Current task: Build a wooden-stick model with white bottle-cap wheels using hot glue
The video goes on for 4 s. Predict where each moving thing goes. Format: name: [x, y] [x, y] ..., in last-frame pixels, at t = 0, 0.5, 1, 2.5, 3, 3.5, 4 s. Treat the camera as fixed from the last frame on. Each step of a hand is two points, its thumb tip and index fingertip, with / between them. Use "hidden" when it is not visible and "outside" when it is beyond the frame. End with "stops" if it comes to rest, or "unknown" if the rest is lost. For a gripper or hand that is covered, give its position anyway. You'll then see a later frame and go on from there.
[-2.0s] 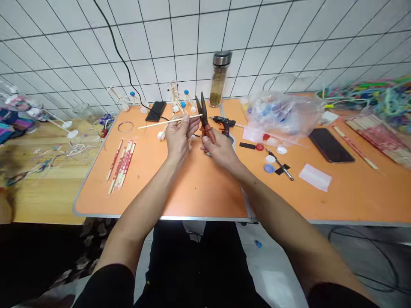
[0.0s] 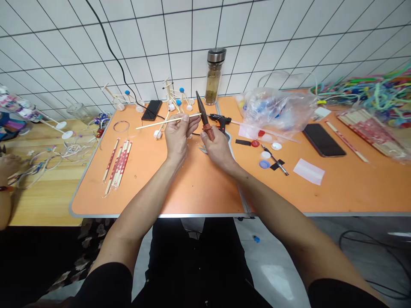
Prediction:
red-handled long-nose pliers: [206, 122] [227, 109] [226, 108] [234, 111] [230, 112] stops
wooden stick: [169, 121] [167, 114] [214, 126] [221, 120] [218, 122] stops
small stick frame with white ball: [161, 133] [161, 133] [161, 133] [163, 128] [164, 127] [148, 120] [145, 123]
left hand: [186, 105]/[187, 116] [191, 106]/[189, 116] [215, 138]/[209, 148] [163, 130]/[159, 122] [164, 127]/[167, 123] [148, 118]/[150, 117] [146, 120]/[146, 116]
right hand: [201, 132]/[203, 134] [212, 118]/[216, 120] [211, 121]/[216, 120] [216, 122]/[221, 121] [214, 125]/[218, 124] stops

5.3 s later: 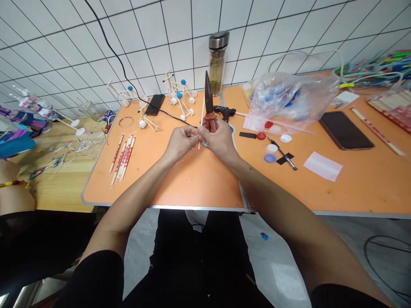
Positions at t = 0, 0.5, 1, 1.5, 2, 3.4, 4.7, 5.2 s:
red-handled long-nose pliers: [209, 110] [214, 110] [213, 110] [212, 112] [212, 112] [210, 112] [204, 122] [204, 108]
wooden stick: [202, 121] [162, 85] [164, 86] [165, 89] [168, 90] [170, 92] stops
left hand: [205, 137]/[199, 139] [175, 102]/[173, 105] [176, 103]/[174, 103] [175, 101]/[175, 103] [177, 102]/[178, 105] [179, 105]/[179, 108] stops
right hand: [196, 128]/[203, 124] [205, 124]/[207, 121] [206, 124]/[206, 120] [205, 125]/[205, 122] [205, 124]/[205, 121] [204, 125]/[204, 122] [199, 135]/[201, 132] [201, 119]/[201, 113]

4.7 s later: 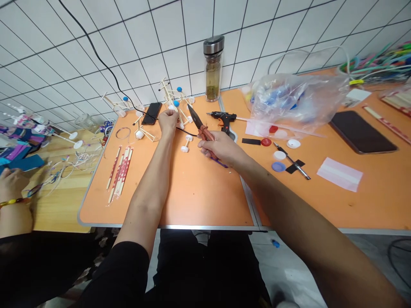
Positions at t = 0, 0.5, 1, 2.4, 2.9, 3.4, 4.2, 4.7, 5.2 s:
red-handled long-nose pliers: [203, 131] [202, 116] [200, 120] [180, 123] [180, 123] [181, 120] [200, 115] [196, 119] [197, 122]
wooden stick: [168, 101] [167, 101] [167, 100] [167, 101] [167, 101] [165, 97] [181, 83] [190, 107] [192, 114]
left hand: [176, 114]/[177, 116] [178, 113]/[177, 115] [177, 113]/[177, 114] [179, 110]/[177, 115] [179, 110]/[177, 115] [173, 107]/[174, 110] [182, 96]/[179, 100] [186, 118]/[185, 120] [187, 123]/[187, 124]
right hand: [198, 145]/[200, 141] [199, 128]/[199, 121] [197, 126]/[199, 123] [177, 123]/[182, 121] [177, 122]/[180, 121] [177, 124]/[179, 123] [201, 128]/[197, 125] [197, 132]/[194, 130] unknown

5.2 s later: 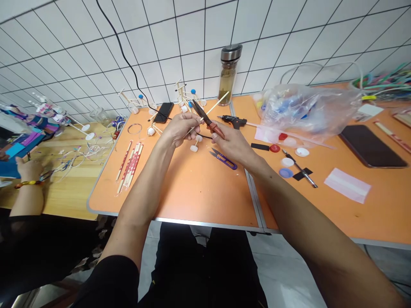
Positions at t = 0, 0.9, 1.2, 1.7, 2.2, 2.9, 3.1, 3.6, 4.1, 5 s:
red-handled long-nose pliers: [211, 122] [212, 126] [212, 128] [212, 128] [212, 129] [213, 130] [214, 130] [214, 130] [213, 131] [201, 143]
wooden stick: [207, 115] [209, 117] [208, 118] [207, 121] [207, 121] [207, 122] [208, 122] [209, 120] [202, 128] [195, 121]
left hand: [200, 123]/[201, 123] [204, 125]/[204, 127] [203, 125]/[204, 128] [203, 127]/[204, 129] [205, 127]/[204, 129] [203, 128]/[204, 131] [203, 128]/[205, 130] [203, 127]/[204, 130] [203, 129]/[202, 131] [200, 118]/[189, 114]

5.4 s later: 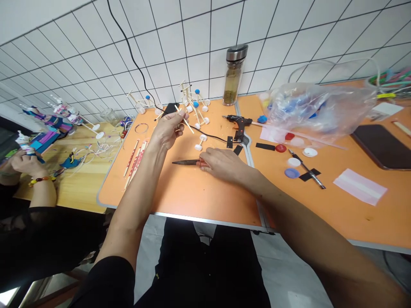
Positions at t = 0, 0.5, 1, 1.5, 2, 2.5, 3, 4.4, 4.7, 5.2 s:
wooden stick: [184, 119] [194, 134] [203, 139] [202, 137] [198, 136] [197, 135] [197, 135] [200, 138] stops
left hand: [190, 108]/[186, 118] [197, 119]/[197, 128] [207, 128]/[214, 131] [211, 138]/[208, 140] [204, 129]/[201, 135] [200, 129]/[199, 135] [202, 128]/[198, 135] [208, 135]/[203, 136] stops
right hand: [202, 166]/[204, 163] [203, 152]/[203, 155] [200, 146]/[203, 148] [204, 150]/[206, 154] [202, 143]/[204, 147] [203, 142]/[203, 142] [202, 144]/[204, 141] [205, 146]/[206, 151] [200, 147]/[205, 152] [203, 149]/[204, 154]

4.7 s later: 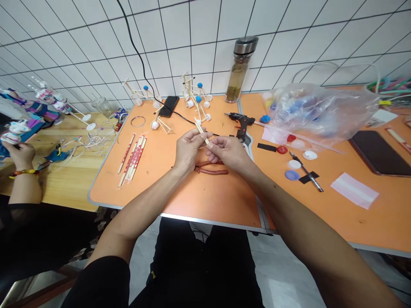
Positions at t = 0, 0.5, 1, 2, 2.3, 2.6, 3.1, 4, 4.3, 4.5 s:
red-handled long-nose pliers: [203, 169] [203, 169] [203, 169] [196, 167] [193, 171] [196, 173] [243, 103] [209, 129] [210, 135] [210, 138]
wooden stick: [202, 133] [203, 133] [180, 119] [176, 119] [175, 119] [174, 118] [197, 131] [204, 139] [204, 140] [203, 142]
left hand: [209, 132]/[205, 130] [212, 133]/[206, 131] [187, 120]/[183, 118] [180, 119]/[178, 118] [180, 118]/[178, 117] [179, 116]/[176, 116] [202, 132]/[200, 131] [210, 141]/[210, 135] [208, 143]/[210, 134] [208, 145]/[211, 136]
right hand: [202, 145]/[208, 150] [205, 147]/[207, 153] [211, 153]/[211, 156] [201, 170]/[210, 167] [206, 171]/[208, 174] [217, 172]/[215, 177] [235, 123]/[232, 122] [215, 139]/[221, 145] [215, 145]/[218, 147] [215, 147]/[219, 149]

